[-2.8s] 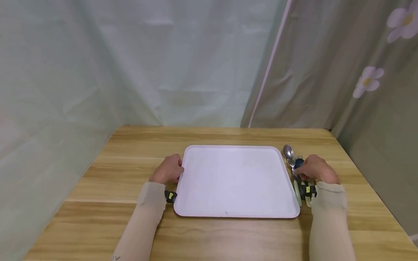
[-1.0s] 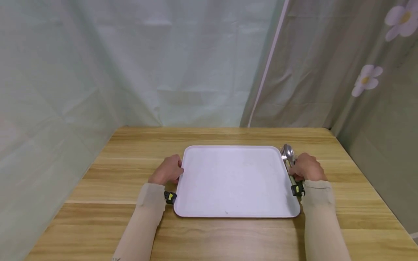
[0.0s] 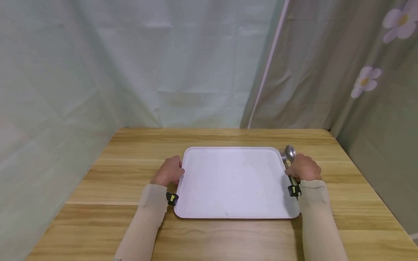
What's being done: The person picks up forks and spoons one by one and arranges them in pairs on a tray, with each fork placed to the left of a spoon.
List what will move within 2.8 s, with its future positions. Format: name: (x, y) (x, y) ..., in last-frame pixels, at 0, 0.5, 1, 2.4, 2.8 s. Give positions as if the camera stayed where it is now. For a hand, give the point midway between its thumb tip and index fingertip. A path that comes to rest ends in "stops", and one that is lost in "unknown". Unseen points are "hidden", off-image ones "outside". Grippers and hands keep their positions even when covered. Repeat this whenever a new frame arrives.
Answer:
fork with pale green handle: (288, 170) (288, 170) (287, 168) (275, 165) (271, 165)
right hand: (286, 174) (286, 173) (285, 173) (269, 167) (263, 166)

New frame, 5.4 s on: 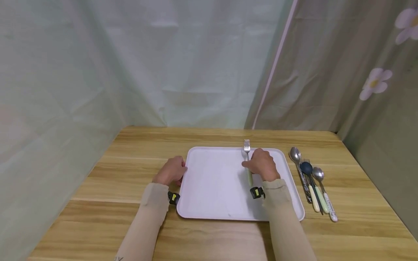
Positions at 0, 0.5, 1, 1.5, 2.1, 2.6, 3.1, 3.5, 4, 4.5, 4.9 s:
fork with pale green handle: (249, 164) (247, 164) (243, 165) (240, 165) (237, 165) (233, 165) (230, 166) (227, 166) (223, 167) (220, 167) (218, 168)
right hand: (242, 166) (239, 167) (235, 167) (233, 167) (230, 168) (226, 169) (221, 170) (219, 171) (215, 171) (212, 172) (210, 173)

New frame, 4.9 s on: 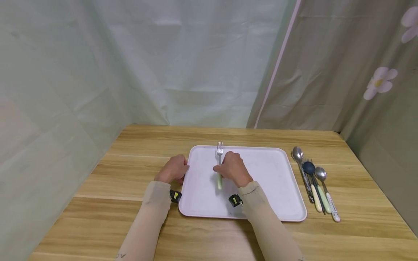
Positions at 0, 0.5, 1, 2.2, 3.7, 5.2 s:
fork with pale green handle: (219, 167) (217, 167) (214, 167) (203, 169) (197, 172) (196, 174)
right hand: (212, 171) (209, 172) (206, 172) (195, 173) (189, 176) (188, 178)

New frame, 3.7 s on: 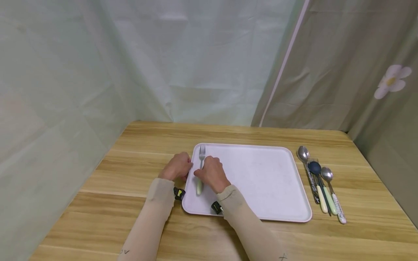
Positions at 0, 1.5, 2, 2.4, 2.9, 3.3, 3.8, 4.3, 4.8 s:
right hand: (192, 174) (191, 176) (191, 176) (191, 175) (196, 173) (201, 171) (212, 172) (224, 172) (232, 170)

